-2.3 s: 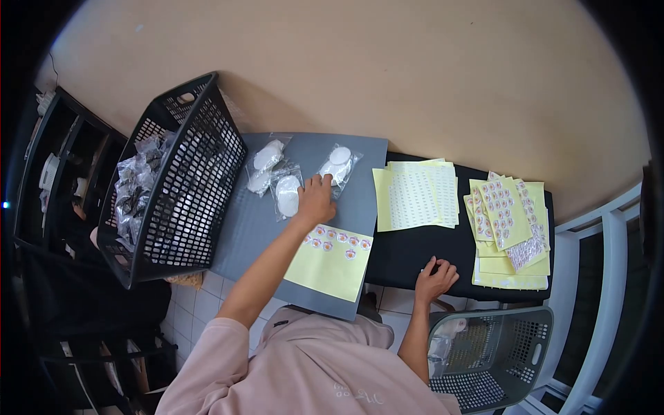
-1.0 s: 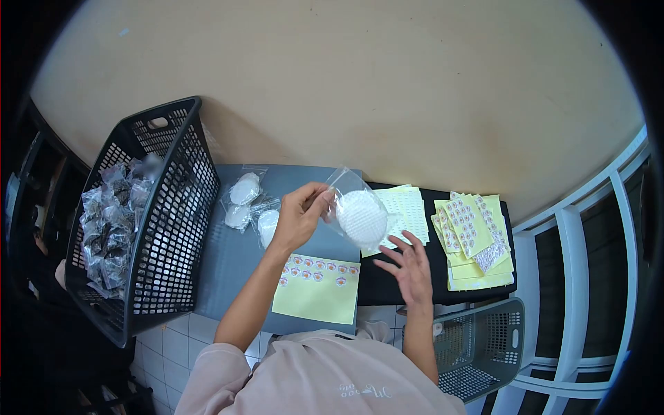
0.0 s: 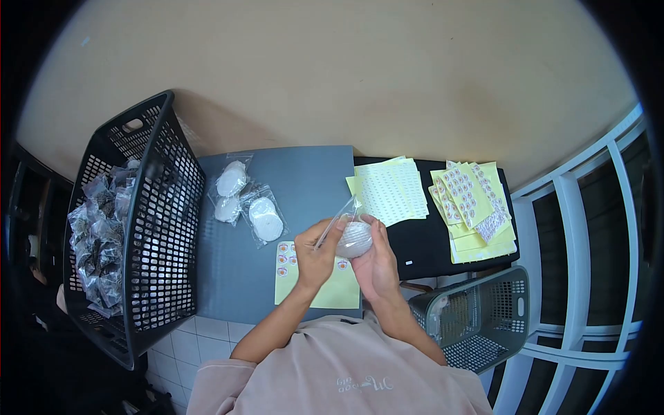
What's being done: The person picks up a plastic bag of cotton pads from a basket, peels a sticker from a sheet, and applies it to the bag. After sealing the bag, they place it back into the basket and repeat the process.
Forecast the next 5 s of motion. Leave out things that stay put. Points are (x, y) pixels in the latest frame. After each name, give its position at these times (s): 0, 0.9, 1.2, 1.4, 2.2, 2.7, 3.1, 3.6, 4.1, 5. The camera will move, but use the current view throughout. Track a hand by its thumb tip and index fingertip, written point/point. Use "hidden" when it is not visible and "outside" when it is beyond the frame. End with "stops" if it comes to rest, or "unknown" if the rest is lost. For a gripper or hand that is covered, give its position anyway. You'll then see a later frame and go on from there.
clear bag of cotton pads: (351, 234) (327, 283) (297, 270) (271, 257) (315, 270) (318, 269) (321, 264) (328, 238) (322, 234) (331, 242)
round pink logo sticker: (342, 264) (342, 264) (342, 264) (342, 264) (343, 266) (351, 281) (359, 264) (368, 193) (339, 243) (333, 256)
left hand: (335, 219)/(343, 215) (329, 265)/(328, 264) (290, 254)/(289, 257) (262, 241)/(263, 241) (309, 249)/(317, 245) (310, 249)/(318, 242) (312, 248)/(318, 242) (317, 216)/(330, 212) (311, 206)/(323, 207) (329, 217)/(339, 216)
right hand: (379, 224)/(363, 215) (335, 271)/(332, 271) (355, 258)/(353, 258) (368, 257)/(370, 256) (348, 265)/(349, 263) (360, 276)/(360, 273) (364, 266)/(366, 264) (324, 247)/(374, 202) (354, 247)/(354, 237) (340, 250)/(343, 246)

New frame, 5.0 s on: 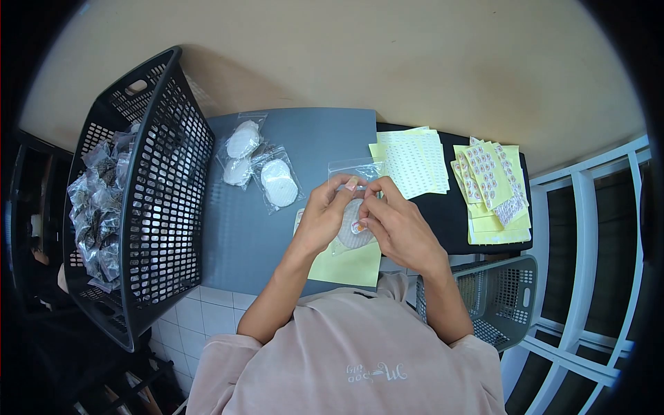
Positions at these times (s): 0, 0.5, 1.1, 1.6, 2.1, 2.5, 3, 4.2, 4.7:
clear bag of cotton pads: (354, 212) (354, 199) (355, 202) (354, 225) (289, 230) (302, 247) (345, 193) (384, 181) (390, 181)
round pink logo sticker: (356, 228) (356, 220) (359, 220) (353, 250) (293, 248) (306, 264) (334, 198) hidden hidden
yellow sheet of small white labels: (406, 168) (406, 168) (406, 168) (406, 168) (406, 168) (408, 170) (394, 159) (399, 163) (399, 163)
left hand: (354, 184)/(365, 184) (344, 174)/(359, 177) (341, 172)/(355, 177) (338, 204)/(348, 203) (267, 214)/(281, 211) (280, 227)/(294, 228) (347, 148)/(357, 163) (362, 150)/(385, 153) (365, 164)/(384, 157)
right hand: (365, 222)/(370, 218) (356, 213)/(384, 191) (359, 215)/(381, 197) (348, 248)/(359, 229) (393, 193)/(395, 197) (374, 169)/(378, 168) (378, 169)/(381, 165) (386, 168)/(387, 162) (383, 176)/(392, 169)

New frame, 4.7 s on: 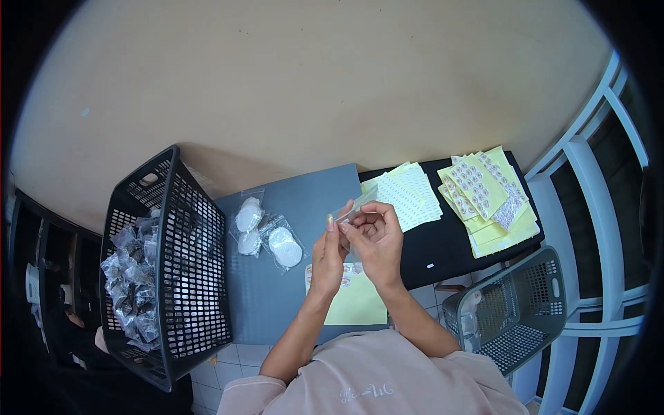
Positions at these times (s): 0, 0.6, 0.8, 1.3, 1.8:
clear bag of cotton pads: (356, 227) (351, 238) (351, 247) (376, 303) (382, 361)
round pink logo sticker: hidden hidden hidden (374, 320) (377, 373)
small white label: (343, 221) (338, 226) (339, 235) (356, 280) (380, 337)
left hand: (329, 219)/(351, 208) (326, 228)/(349, 212) (329, 237)/(353, 222) (343, 275)/(369, 265) (374, 335)/(383, 337)
right hand: (347, 225)/(353, 217) (344, 231)/(352, 222) (345, 240)/(354, 230) (409, 291)/(427, 270) (384, 367)/(389, 356)

